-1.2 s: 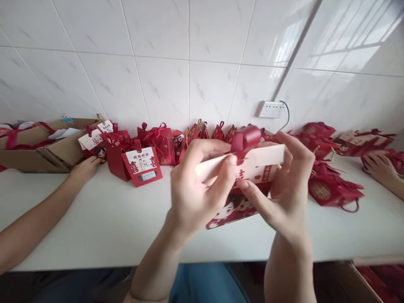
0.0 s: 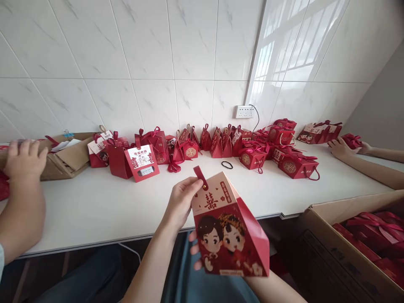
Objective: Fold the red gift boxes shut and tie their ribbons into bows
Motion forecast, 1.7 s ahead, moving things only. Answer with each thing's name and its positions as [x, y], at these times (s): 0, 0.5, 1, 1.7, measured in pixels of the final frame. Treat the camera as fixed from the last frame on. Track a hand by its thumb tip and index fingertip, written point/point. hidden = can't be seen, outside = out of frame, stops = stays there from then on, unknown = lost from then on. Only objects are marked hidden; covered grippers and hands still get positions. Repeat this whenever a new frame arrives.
red and cream gift box with cartoon couple: [226, 229] [216, 210] [239, 191] [245, 195]
left hand: [204, 179]/[204, 185] [186, 168]/[189, 163] [230, 196]/[220, 178] [223, 191]/[240, 193]
right hand: [225, 209]/[202, 231] [236, 203]/[223, 199] [247, 199]/[232, 194] [293, 228]/[268, 217]

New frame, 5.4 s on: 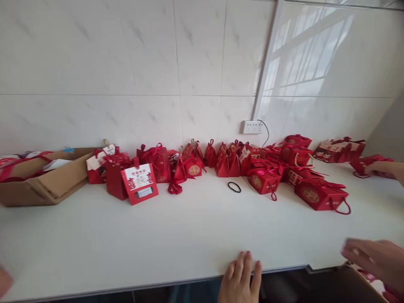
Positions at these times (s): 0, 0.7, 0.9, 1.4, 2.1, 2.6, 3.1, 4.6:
red gift box with clear window and white wedding card: [140, 183] [141, 184] [141, 183] [196, 185] [198, 197] [200, 196] [200, 198] [201, 200]
left hand: [254, 282]/[260, 262] [137, 190]/[124, 192] [135, 185]/[122, 186] [189, 191]/[185, 187] [195, 192]/[188, 174] [196, 197]/[199, 195] [202, 199]/[203, 202] [203, 197]/[203, 196]
right hand: [311, 229]/[315, 236] [197, 199]/[196, 205] [199, 200]/[198, 206] [214, 184]/[218, 171] [205, 187]/[203, 186] [207, 196]/[208, 195] [208, 199]/[204, 198] [207, 196]/[204, 196]

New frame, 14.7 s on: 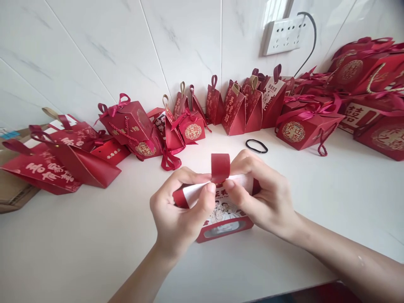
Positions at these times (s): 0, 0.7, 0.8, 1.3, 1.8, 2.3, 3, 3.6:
red gift box with clear window and white wedding card: [220, 210] [221, 215] [221, 214] [221, 215] [220, 213] [219, 209] [221, 160] [222, 147]
left hand: [212, 183]/[211, 185] [213, 186]/[220, 184] [215, 187]/[220, 184] [214, 183]/[215, 195] [215, 188]/[216, 190] [209, 181]/[209, 187] [211, 175]/[197, 158] [203, 173]/[187, 150]
right hand: [225, 179]/[225, 186] [223, 186]/[219, 186] [224, 182]/[219, 187] [225, 186]/[216, 188] [227, 186]/[220, 185] [233, 187]/[231, 154] [237, 146]/[226, 150] [247, 141]/[237, 144]

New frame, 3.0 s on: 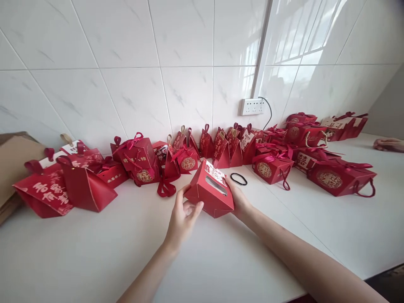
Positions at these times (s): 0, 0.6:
red gift box with clear window and white wedding card: [211, 189] [212, 178]
left hand: [203, 200]/[192, 186] [198, 197]/[185, 179]
right hand: [224, 178]/[215, 181] [229, 175]/[223, 176]

